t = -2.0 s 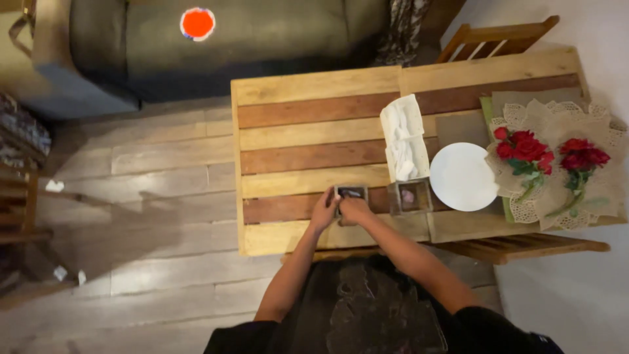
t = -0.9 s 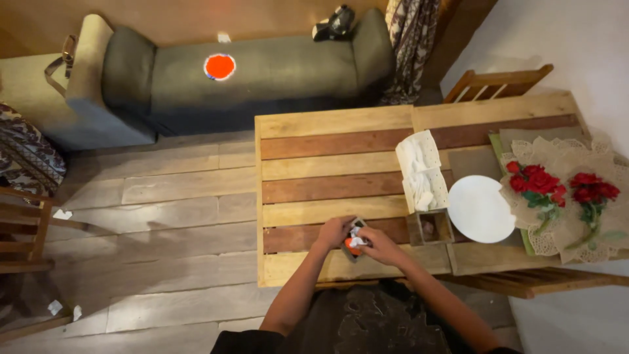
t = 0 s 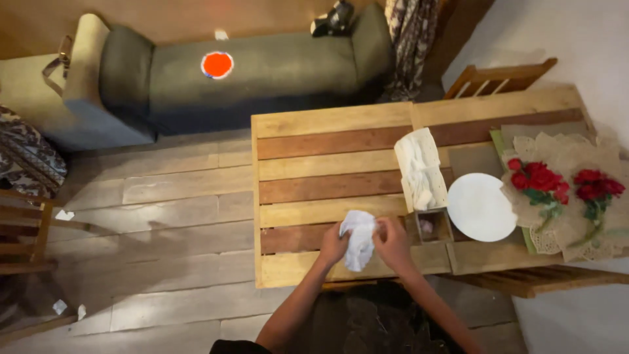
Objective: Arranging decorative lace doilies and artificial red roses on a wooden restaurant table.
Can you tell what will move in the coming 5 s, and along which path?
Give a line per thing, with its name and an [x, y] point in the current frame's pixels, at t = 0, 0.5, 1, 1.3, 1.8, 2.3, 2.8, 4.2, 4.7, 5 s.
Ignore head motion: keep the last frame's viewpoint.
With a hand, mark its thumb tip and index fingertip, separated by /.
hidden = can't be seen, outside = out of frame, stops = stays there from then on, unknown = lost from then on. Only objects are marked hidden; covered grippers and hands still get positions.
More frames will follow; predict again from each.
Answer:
square wooden box: [358, 240] [354, 238] [350, 233] [351, 229] [339, 236] [336, 227] [331, 229] [352, 212] [346, 201] [330, 192]
orange and white cloth: [358, 239] [355, 247] [349, 233] [345, 230] [347, 229] [355, 230] [350, 229] [387, 193] [371, 180] [358, 205]
left hand: [352, 235]/[352, 228] [347, 231]/[344, 223] [339, 228]/[326, 219] [337, 231]/[330, 220] [347, 210]/[346, 210] [325, 205]/[336, 207] [314, 209]/[331, 212] [325, 198]/[343, 198] [326, 200]/[344, 196] [318, 197]/[339, 191]
right hand: [375, 234]/[381, 231] [361, 259]/[357, 244] [352, 248]/[351, 246] [348, 245]/[346, 241] [342, 241]/[342, 234] [340, 250]/[337, 235] [345, 242]/[343, 236] [395, 196]/[391, 193] [370, 197]/[368, 173] [352, 229]/[350, 202]

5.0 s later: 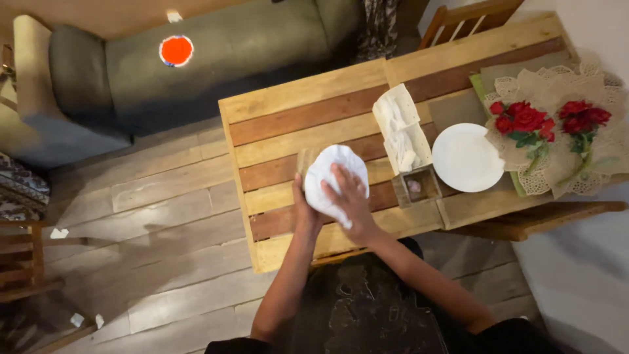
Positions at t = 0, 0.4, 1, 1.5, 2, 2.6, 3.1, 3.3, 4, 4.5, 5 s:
square wooden box: [309, 169] [342, 176] [330, 188] [326, 195] [328, 210] [306, 201] [323, 191] [334, 196] [399, 187] [428, 166] [460, 97]
orange and white cloth: [335, 181] [367, 149] [350, 157] [332, 177] [327, 185] [342, 183] [355, 187] [366, 191] [426, 215] [458, 191] [482, 99]
left hand: [297, 177]/[319, 167] [309, 177]/[327, 167] [314, 182]/[301, 163] [306, 182]/[308, 163] [317, 203]/[307, 179] [297, 200]/[309, 191] [305, 203]/[297, 186] [321, 195]/[317, 180] [376, 184]/[377, 176] [408, 169]/[405, 157] [454, 114]/[436, 92]
right hand: [332, 206]/[327, 179] [367, 158]/[365, 144] [360, 167]/[347, 159] [338, 192]/[344, 166] [332, 198]/[320, 177] [346, 188]/[335, 186] [360, 196]/[347, 190] [374, 206]/[369, 195] [435, 206]/[421, 196] [467, 191]/[459, 184] [466, 107]/[473, 99]

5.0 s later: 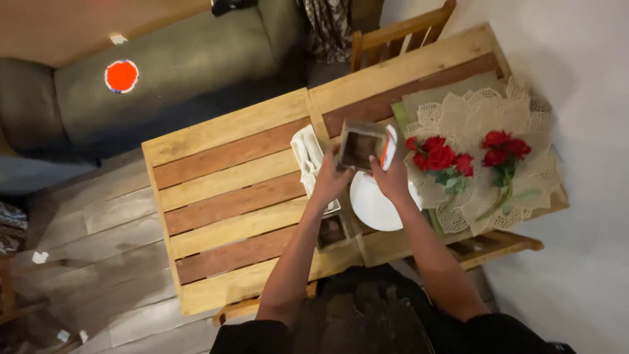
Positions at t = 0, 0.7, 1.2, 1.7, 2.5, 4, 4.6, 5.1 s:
square wooden box: [363, 148] [344, 145] [342, 154] stops
square wooden box: hidden hidden [327, 234] [318, 252] [266, 265] [252, 256] [255, 258] [249, 266]
orange and white cloth: [388, 148] [366, 143] [341, 211] [328, 224] [299, 265] [278, 252] stops
white napkin holder: [318, 185] [318, 185] [318, 185] [302, 209] [293, 212] stops
small white folded tissue: hidden hidden [316, 208] [299, 222] [267, 224] stops
small pink flower: hidden hidden hidden [321, 247] [270, 258] hidden hidden [248, 255]
left hand: [353, 168]/[338, 144] [350, 164]/[324, 147] [319, 228]/[312, 206] [308, 254]/[293, 228] [251, 269]/[241, 253] [266, 260]/[263, 253] [268, 264]/[267, 260] [243, 263]/[239, 253]
right hand: [371, 158]/[381, 146] [357, 153]/[363, 143] [338, 214]/[341, 204] [322, 231]/[324, 213] [294, 259]/[298, 246] [280, 251]/[276, 242] [276, 254]/[269, 246] [278, 250]/[271, 243]

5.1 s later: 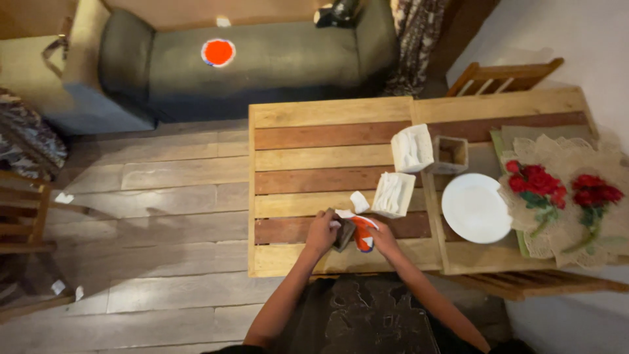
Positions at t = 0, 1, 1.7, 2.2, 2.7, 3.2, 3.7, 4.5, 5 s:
square wooden box: [340, 232] [331, 227] [331, 227] [331, 227] [331, 227] [331, 227] [334, 239] [337, 232] [362, 241]
orange and white cloth: [363, 231] [396, 250] [487, 242] [502, 228] [507, 250] [437, 224] [333, 216] hidden hidden
small pink flower: [335, 224] [368, 236] [469, 232] [467, 213] [511, 199] [520, 198] stops
left hand: [337, 227]/[336, 217] [388, 235]/[382, 235] [488, 226]/[484, 219] [492, 215]/[489, 207] [525, 202]/[524, 185] [401, 210]/[400, 205] [327, 230]/[316, 216] [327, 227]/[333, 216] [350, 231]/[359, 220]
right hand: [367, 226]/[359, 219] [394, 238]/[391, 227] [498, 239]/[492, 234] [516, 227]/[510, 223] [519, 250]/[514, 245] [446, 218]/[441, 215] [349, 233]/[341, 226] [331, 236]/[331, 234] [351, 248]/[350, 245]

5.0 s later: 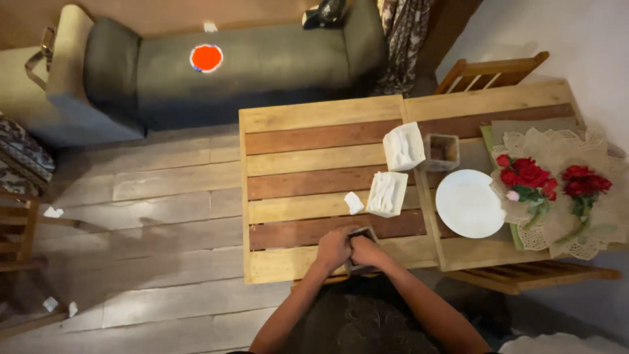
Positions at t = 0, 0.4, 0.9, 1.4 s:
square wooden box: [360, 248] [346, 226] [339, 240] [339, 242]
orange and white cloth: hidden [347, 231] [347, 214] [342, 250]
left hand: [347, 239]/[356, 227] [336, 224]/[340, 212] [327, 231]/[328, 222] [326, 234]/[328, 226]
right hand: [350, 254]/[349, 251] [354, 237]/[347, 235] [358, 230]/[352, 222] [334, 247]/[332, 248]

